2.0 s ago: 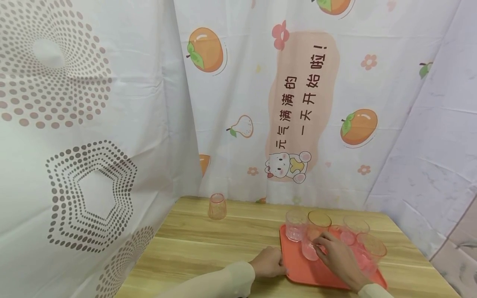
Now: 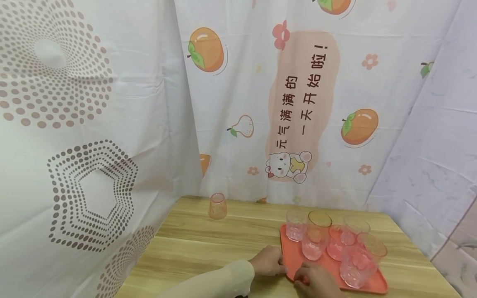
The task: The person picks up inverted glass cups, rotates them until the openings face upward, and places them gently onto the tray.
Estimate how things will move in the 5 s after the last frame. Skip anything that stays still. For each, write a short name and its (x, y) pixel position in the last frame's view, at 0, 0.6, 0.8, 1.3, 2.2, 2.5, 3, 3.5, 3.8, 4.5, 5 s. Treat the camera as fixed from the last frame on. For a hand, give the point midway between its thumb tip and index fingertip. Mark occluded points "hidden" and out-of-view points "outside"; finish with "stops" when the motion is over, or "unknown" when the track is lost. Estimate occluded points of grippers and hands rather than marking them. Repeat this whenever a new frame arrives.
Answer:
left hand: (283, 276) (273, 254) (263, 242) (242, 221) (220, 200) (217, 200) (218, 202) (221, 203) (219, 201) (217, 201) (217, 205)

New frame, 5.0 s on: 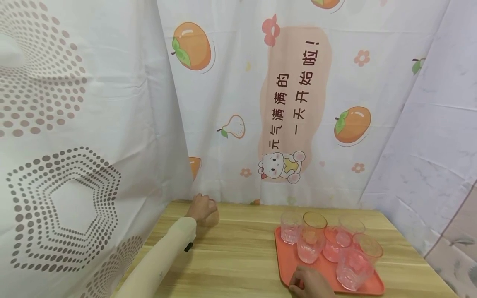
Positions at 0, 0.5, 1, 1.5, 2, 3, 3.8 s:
translucent pink glass cup: (211, 215) (209, 220) (210, 225) (215, 231) (218, 238) (232, 254) (253, 260)
left hand: (209, 209) (208, 213) (211, 217) (217, 223) (220, 229) (234, 240) (245, 246)
right hand: (290, 295) (290, 295) (290, 297) (290, 297) (291, 296) (285, 292) (269, 283)

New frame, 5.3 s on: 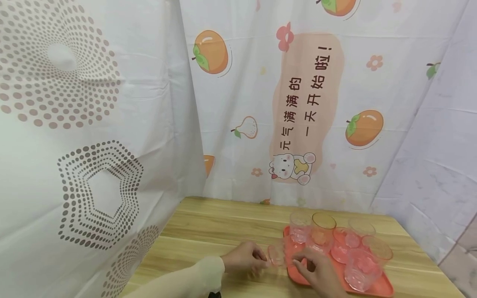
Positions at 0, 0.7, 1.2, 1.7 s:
translucent pink glass cup: (284, 253) (301, 259) (307, 261) (308, 262)
left hand: (266, 268) (280, 278) (287, 282) (288, 282)
right hand: (292, 265) (303, 269) (308, 274) (311, 277)

